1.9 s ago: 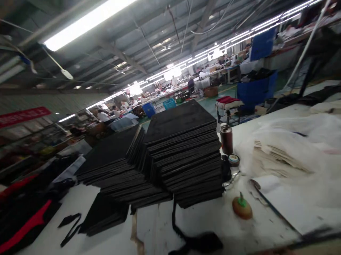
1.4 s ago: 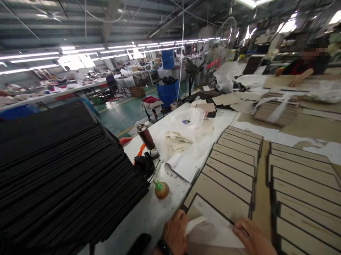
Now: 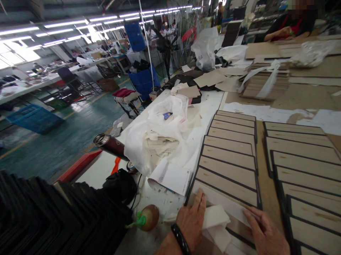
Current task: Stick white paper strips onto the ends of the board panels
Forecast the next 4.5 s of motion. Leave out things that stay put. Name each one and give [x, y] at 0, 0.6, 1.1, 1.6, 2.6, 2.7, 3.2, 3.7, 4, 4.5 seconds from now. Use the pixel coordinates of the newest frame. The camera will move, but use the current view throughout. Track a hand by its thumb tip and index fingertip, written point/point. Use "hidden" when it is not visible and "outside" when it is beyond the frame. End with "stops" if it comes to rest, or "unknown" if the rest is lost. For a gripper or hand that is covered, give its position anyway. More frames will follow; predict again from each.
bundle of white paper strips: [213, 220] [212, 215] [211, 215] [206, 209] [206, 218] [209, 219] [208, 231] [214, 246] [197, 239] [220, 217]
white paper strip: [224, 203] [223, 199] [224, 200] [223, 201] [235, 203] stops
white paper strip: hidden hidden hidden hidden hidden hidden hidden hidden [229, 220] [225, 190]
left hand: [195, 225]/[205, 197] [191, 223]/[204, 195] [190, 222]/[204, 194] [187, 212]/[201, 190] [191, 221]/[204, 217] [196, 226]/[207, 227] [196, 250]/[208, 248] outside [184, 246]/[185, 254] [206, 214]/[214, 198]
right hand: [247, 213]/[246, 211] [248, 205]/[252, 205] [257, 211]/[262, 213] [250, 208]/[258, 212] [247, 228]/[244, 210] [241, 230]/[232, 214] [232, 233]/[222, 232] [232, 248]/[240, 254] [247, 211]/[247, 218] [249, 195]/[247, 201]

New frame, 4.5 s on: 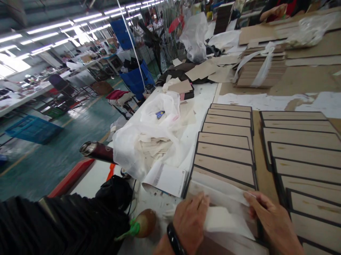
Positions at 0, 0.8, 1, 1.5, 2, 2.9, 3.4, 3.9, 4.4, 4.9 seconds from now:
bundle of white paper strips: [216, 220] [211, 194] [210, 195] [210, 194] [211, 195] [205, 190] [181, 199] [207, 228] outside outside
white paper strip: [221, 190] [225, 182] [223, 180] [223, 180] [223, 180] [226, 183] stops
white paper strip: hidden hidden hidden hidden hidden hidden hidden hidden outside [264, 254]
left hand: [201, 217]/[209, 199] [190, 198]/[201, 175] [188, 197]/[201, 176] [188, 197]/[202, 176] [188, 197]/[202, 176] [188, 196]/[198, 177] [174, 217]/[183, 211] unknown
right hand: [246, 193]/[245, 199] [246, 190]/[248, 195] [246, 190]/[250, 192] [246, 189]/[252, 190] [246, 187]/[253, 189] [275, 223]/[266, 207] [267, 246]/[269, 232] [255, 244]/[251, 218] outside/[264, 237] [301, 251]/[282, 246]

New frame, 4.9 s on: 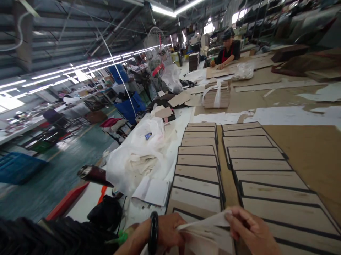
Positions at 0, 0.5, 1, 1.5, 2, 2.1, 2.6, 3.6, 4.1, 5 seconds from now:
bundle of white paper strips: [192, 237] [173, 200] [188, 185] [189, 184] [189, 184] [190, 185] [189, 183] [183, 181] [187, 191] [182, 191]
white paper strip: [208, 222] [191, 173] [193, 172] [193, 169] [194, 169] [195, 170] [194, 168] stops
left hand: [179, 252]/[184, 252] [161, 201]/[164, 197] [178, 186]/[184, 175] [175, 186]/[184, 174] [175, 188]/[184, 175] [176, 189]/[185, 175] [174, 186]/[184, 174] [171, 189]/[180, 172] [179, 198]/[185, 200] [170, 196]/[178, 199]
right hand: [227, 214]/[225, 218] [207, 173]/[210, 178] [213, 175]/[217, 181] [211, 171]/[214, 176] [211, 171]/[218, 174] [212, 172]/[220, 175] [212, 170]/[219, 172] [208, 177]/[212, 173] [199, 188]/[200, 185] [194, 186]/[191, 189]

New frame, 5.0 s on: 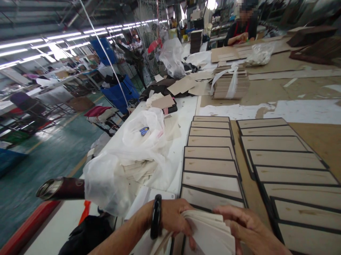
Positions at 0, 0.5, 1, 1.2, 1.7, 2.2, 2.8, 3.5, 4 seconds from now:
bundle of white paper strips: [205, 227] [206, 233] [180, 217] [201, 203] [202, 185] [198, 182] [199, 181] [176, 175] [193, 203]
left hand: [189, 240]/[201, 243] [192, 246]/[199, 250] [166, 215]/[169, 214] [189, 205]/[193, 194] [188, 189]/[194, 170] [181, 187]/[192, 168] [181, 182]/[192, 167] [165, 177]/[173, 168] [177, 204]/[193, 186]
right hand: [224, 221]/[214, 217] [225, 223]/[229, 233] unknown

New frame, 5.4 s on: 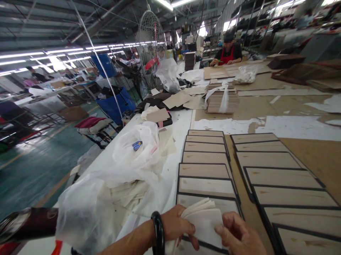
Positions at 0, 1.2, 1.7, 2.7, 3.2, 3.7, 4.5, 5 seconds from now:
bundle of white paper strips: [200, 216] [164, 198] [199, 194] [201, 191] [194, 185] stops
white paper strip: hidden [196, 188] [207, 193] [201, 167] [200, 164] stops
left hand: [194, 233]/[201, 240] [152, 209]/[156, 213] [199, 214]/[197, 199] [187, 199]/[192, 175] [183, 195]/[186, 170] [182, 195]/[185, 170] [180, 193]/[185, 170] [180, 192]/[185, 170]

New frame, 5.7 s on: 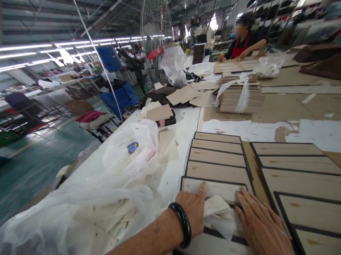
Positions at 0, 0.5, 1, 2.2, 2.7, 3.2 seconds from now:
bundle of white paper strips: [216, 209] [189, 186] [180, 174] [181, 172] [189, 195] [175, 184]
left hand: [200, 223]/[205, 184] [185, 195]/[185, 181] [189, 185]/[183, 186] [187, 184]/[181, 184] [198, 216]/[187, 225] [181, 204]/[180, 202]
right hand: [245, 216]/[237, 198] [241, 219]/[234, 201] [242, 218]/[235, 198] [241, 213]/[249, 196] [210, 210]/[205, 196] [234, 184]/[233, 190]

